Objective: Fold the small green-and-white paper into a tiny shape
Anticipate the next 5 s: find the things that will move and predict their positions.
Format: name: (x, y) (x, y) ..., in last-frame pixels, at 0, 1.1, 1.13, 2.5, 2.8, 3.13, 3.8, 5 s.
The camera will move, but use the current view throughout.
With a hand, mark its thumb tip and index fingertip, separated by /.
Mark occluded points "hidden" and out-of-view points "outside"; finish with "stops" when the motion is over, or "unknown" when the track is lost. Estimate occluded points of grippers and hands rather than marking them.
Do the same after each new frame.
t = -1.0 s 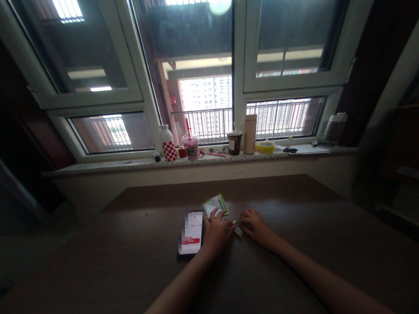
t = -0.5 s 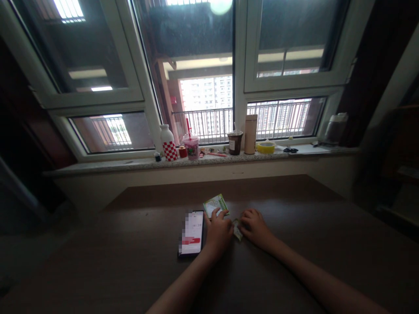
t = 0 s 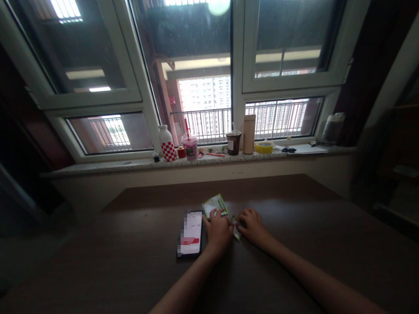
left hand: (231, 224)/(231, 225) (231, 227)/(232, 225) (231, 227)/(232, 225) (230, 226)/(232, 226) (230, 226)/(232, 226) (230, 225)/(232, 226) (230, 225)/(233, 226) (237, 231)/(232, 222)

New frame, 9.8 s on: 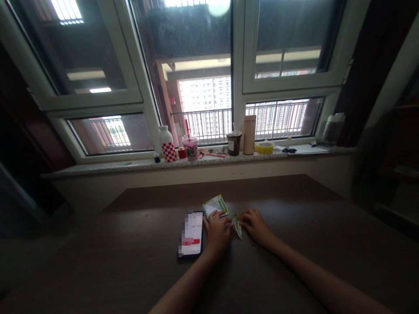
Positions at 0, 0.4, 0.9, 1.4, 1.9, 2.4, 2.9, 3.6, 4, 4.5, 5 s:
right hand: (241, 222)/(239, 223) (239, 225)/(238, 225) (238, 226)/(237, 227) (238, 225)/(238, 226) (234, 228)/(238, 226) (233, 229)/(239, 227) (235, 236)/(238, 226) (237, 239)/(237, 227) (238, 223)/(236, 220) stops

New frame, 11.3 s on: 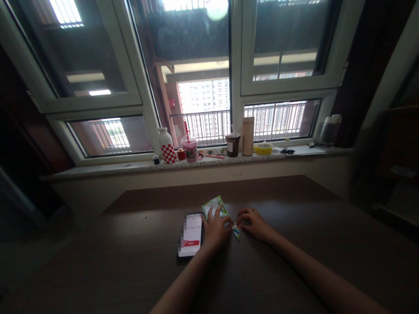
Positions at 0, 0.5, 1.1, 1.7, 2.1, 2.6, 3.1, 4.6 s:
left hand: (231, 226)/(233, 225) (230, 226)/(233, 225) (234, 230)/(234, 227) (238, 238)/(235, 227) (234, 234)/(234, 227) (234, 228)/(233, 227) (234, 223)/(234, 227) (233, 228)/(234, 225)
right hand: (239, 227)/(237, 225) (238, 227)/(237, 225) (238, 228)/(236, 226) (238, 230)/(236, 225) (239, 237)/(236, 226) (238, 233)/(237, 227) (237, 226)/(237, 224) (238, 227)/(237, 225)

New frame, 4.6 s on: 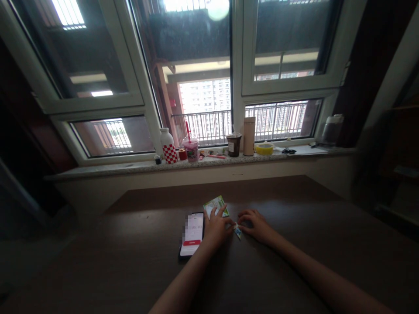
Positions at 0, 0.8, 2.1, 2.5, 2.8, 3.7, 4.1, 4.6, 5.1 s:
left hand: (234, 228)/(235, 224) (239, 239)/(236, 226) (235, 232)/(236, 225) (234, 228)/(234, 226) (232, 227)/(233, 226) (234, 229)/(234, 226) stops

